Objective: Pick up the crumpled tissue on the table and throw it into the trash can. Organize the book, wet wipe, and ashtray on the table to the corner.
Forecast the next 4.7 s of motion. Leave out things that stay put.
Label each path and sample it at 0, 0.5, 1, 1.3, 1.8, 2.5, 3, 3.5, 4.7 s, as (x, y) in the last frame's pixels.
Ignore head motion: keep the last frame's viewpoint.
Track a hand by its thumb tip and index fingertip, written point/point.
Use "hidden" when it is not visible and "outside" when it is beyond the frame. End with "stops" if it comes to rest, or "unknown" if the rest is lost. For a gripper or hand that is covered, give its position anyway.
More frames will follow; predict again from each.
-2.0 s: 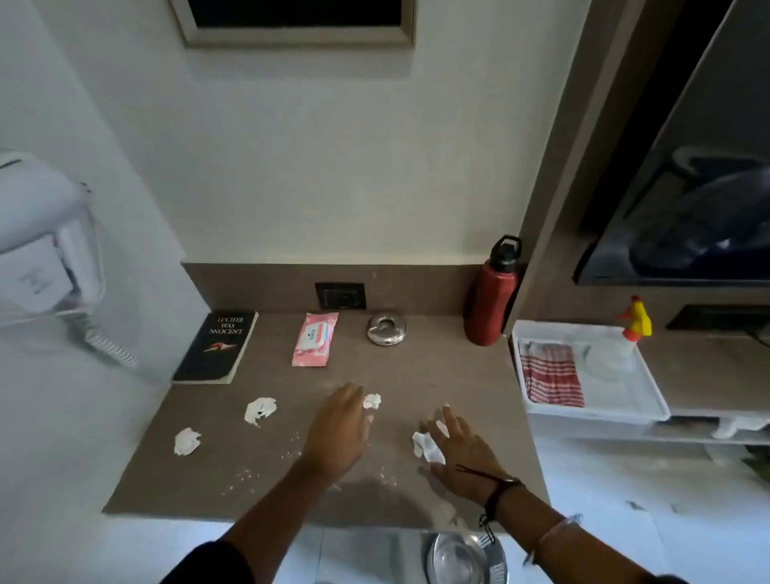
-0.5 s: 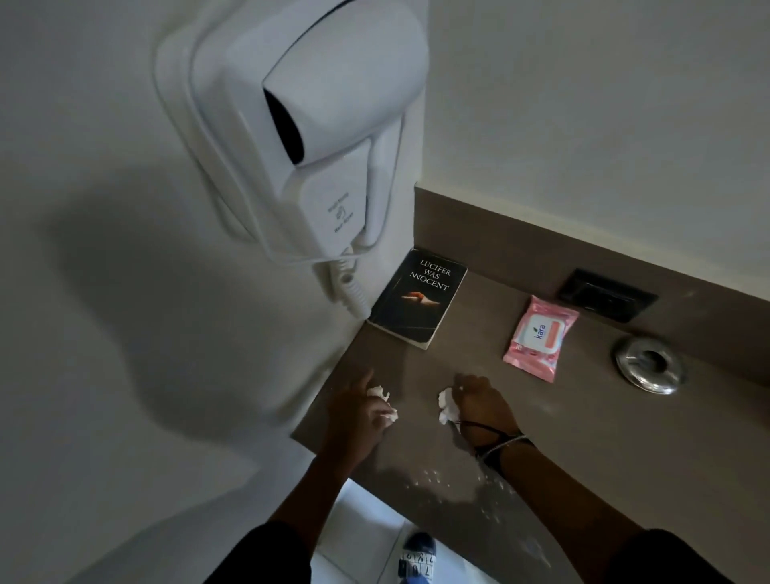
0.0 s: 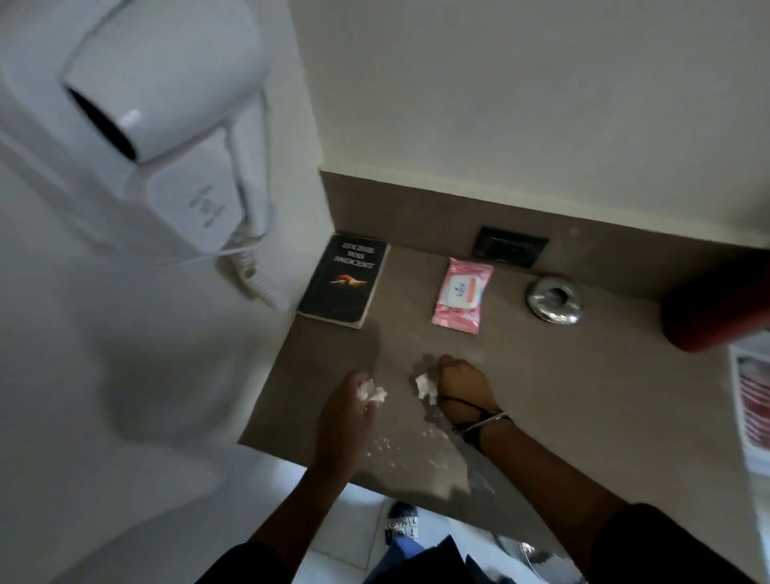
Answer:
crumpled white tissue: (373, 393) outside outside (583, 574) hidden hidden hidden hidden hidden
crumpled white tissue: (425, 387) outside (634, 582) (601, 563) hidden hidden hidden hidden hidden
pink wet wipe pack: (462, 295) (462, 295) (462, 295) (462, 295) (462, 295) (462, 295) (462, 295) (471, 284) (342, 292)
round steel ashtray: (555, 300) (555, 300) (555, 300) (555, 300) (555, 300) (555, 300) (555, 300) (547, 294) (358, 258)
left hand: (374, 401)/(367, 378) outside outside/(587, 579) (565, 573)/(554, 550) outside/(575, 579) (613, 511)/(593, 469) (487, 332)/(466, 312) (483, 304)/(452, 269) (363, 294)/(316, 309)
right hand: (427, 387)/(427, 381) outside outside (599, 580)/(593, 555) outside (651, 512)/(638, 485) (556, 357)/(571, 335) (524, 306)/(559, 290) (350, 283)/(356, 245)

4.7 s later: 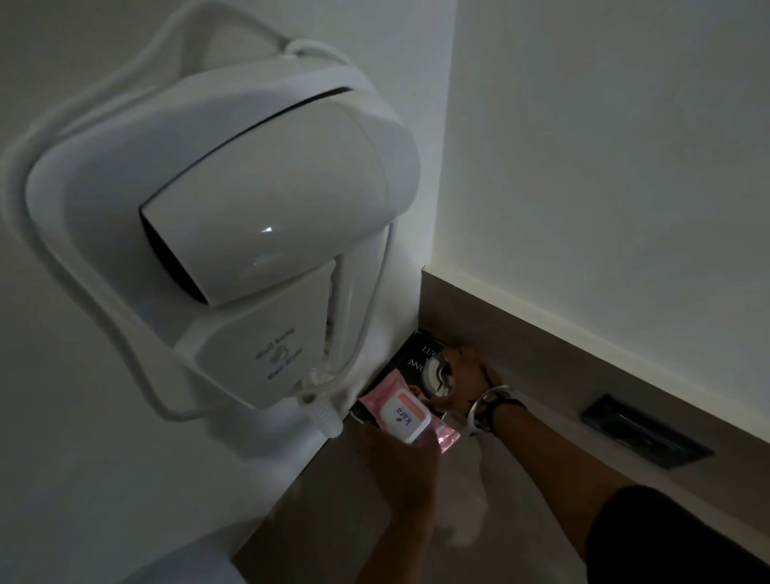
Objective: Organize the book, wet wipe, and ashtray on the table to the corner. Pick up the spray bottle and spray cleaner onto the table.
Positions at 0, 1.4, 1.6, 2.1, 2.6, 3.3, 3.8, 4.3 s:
red thermos with black lid: hidden outside outside (754, 538) (531, 384) stops
left hand: (432, 429)/(373, 424) outside outside (628, 537)/(558, 458) (479, 437)/(437, 390) outside outside outside
right hand: (421, 404)/(439, 357) outside outside outside (504, 403)/(554, 389) outside outside outside

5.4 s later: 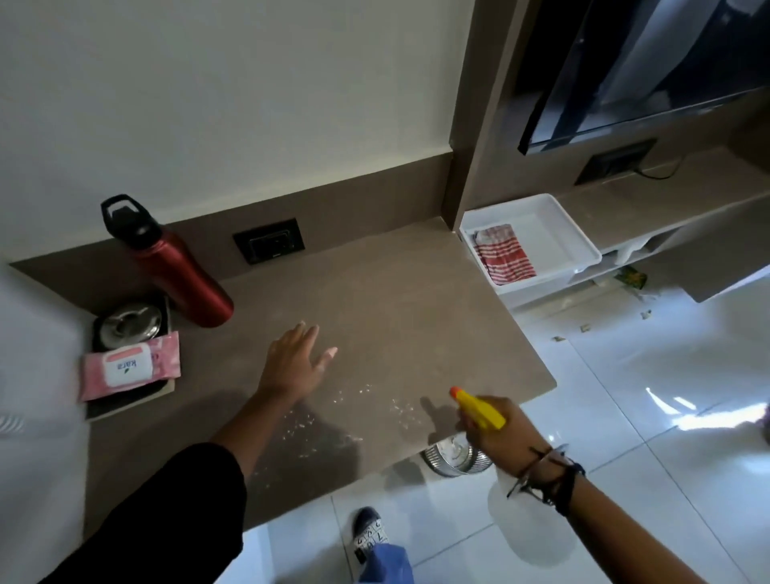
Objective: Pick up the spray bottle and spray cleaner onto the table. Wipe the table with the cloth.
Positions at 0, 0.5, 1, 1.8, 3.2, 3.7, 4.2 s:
spray bottle with yellow nozzle: (511, 472) (472, 490) (419, 509) (304, 545) (556, 285) (572, 219) (563, 218)
left hand: (332, 347)/(313, 326) (336, 356)/(318, 330) (283, 363)/(276, 346) (202, 413)/(198, 402) (382, 309)/(365, 306) (475, 271)/(453, 259) (526, 242)/(510, 229)
right hand: (472, 423)/(463, 418) (448, 465)/(436, 461) (403, 491)/(396, 500) (289, 533)/(291, 541) (546, 261)/(540, 242) (571, 207)/(567, 190) (553, 200)/(568, 193)

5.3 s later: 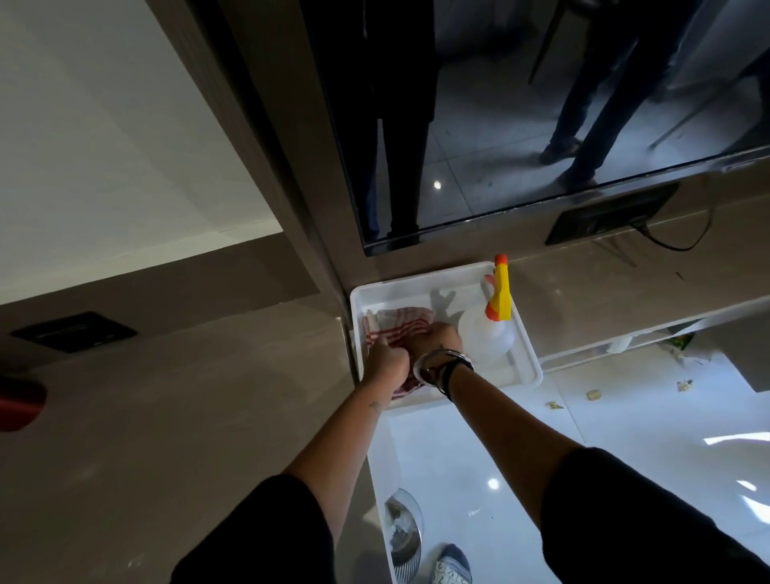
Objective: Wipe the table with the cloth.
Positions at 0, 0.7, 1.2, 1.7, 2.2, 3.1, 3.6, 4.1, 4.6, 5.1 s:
red and white checked cloth: (399, 343) (338, 418) (231, 547) (241, 561) (213, 577) (201, 533) (281, 547) outside outside (272, 473)
left hand: (396, 357)/(391, 337) (311, 418)/(313, 378) (146, 503)/(152, 474) (77, 516)/(85, 473) (58, 524)/(93, 479) (55, 522)/(87, 477) (58, 519)/(87, 474) (55, 522)/(85, 472) (71, 524)/(90, 468) (75, 514)/(78, 458)
right hand: (411, 334)/(415, 342) (352, 409)/(336, 397) (235, 526)/(214, 501) outside/(212, 542) outside/(211, 527) (147, 556)/(190, 505) (230, 551)/(279, 506) outside outside/(148, 561) (226, 486)/(259, 448)

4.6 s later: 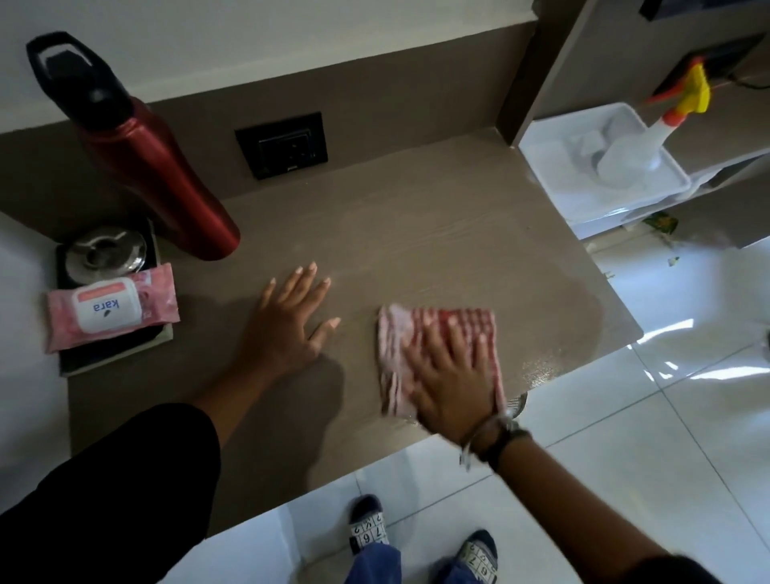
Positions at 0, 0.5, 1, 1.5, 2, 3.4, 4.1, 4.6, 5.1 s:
red and white checked cloth: (439, 360) (505, 264) (592, 304) (532, 334) (498, 295) (479, 222) (422, 231) (382, 365) (335, 388)
left hand: (333, 321)/(324, 280) (330, 315)/(309, 272) (328, 314)/(310, 272) (327, 314)/(309, 274) (329, 314)/(310, 273) (386, 268)/(354, 228) (279, 283)/(283, 270) (265, 275)/(270, 268) (228, 358)/(222, 326)
right hand: (413, 386)/(411, 346) (470, 276)/(481, 250) (554, 310)/(571, 287) (499, 349)/(505, 319) (465, 307)/(472, 278) (459, 240)/(456, 217) (399, 250)/(399, 225) (375, 403)/(352, 366) (332, 433)/(306, 397)

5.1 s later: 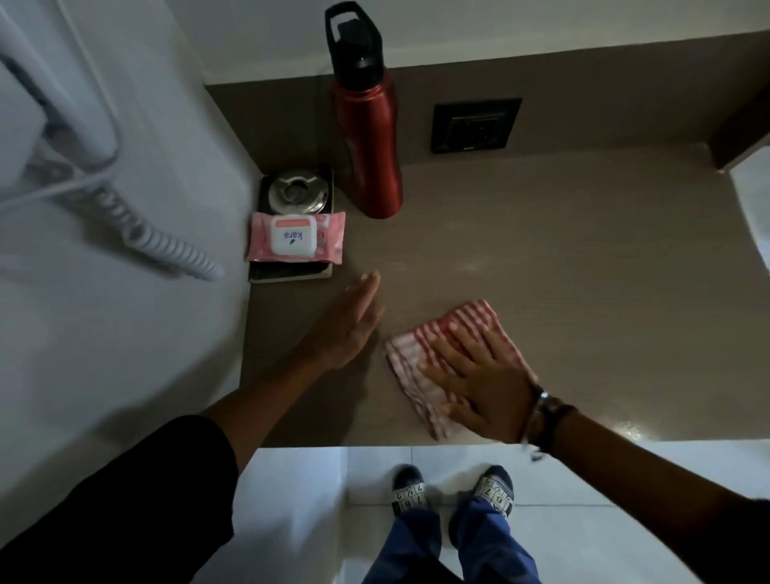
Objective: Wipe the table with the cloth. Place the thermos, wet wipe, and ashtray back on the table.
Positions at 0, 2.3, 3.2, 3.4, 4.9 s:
red and white checked cloth: (458, 366) (502, 434) outside outside outside
left hand: (379, 309)/(375, 279) (404, 357)/(404, 335) outside outside (421, 176)/(397, 152)
right hand: (446, 404)/(428, 365) (501, 454)/(482, 408) outside outside (495, 185)/(501, 140)

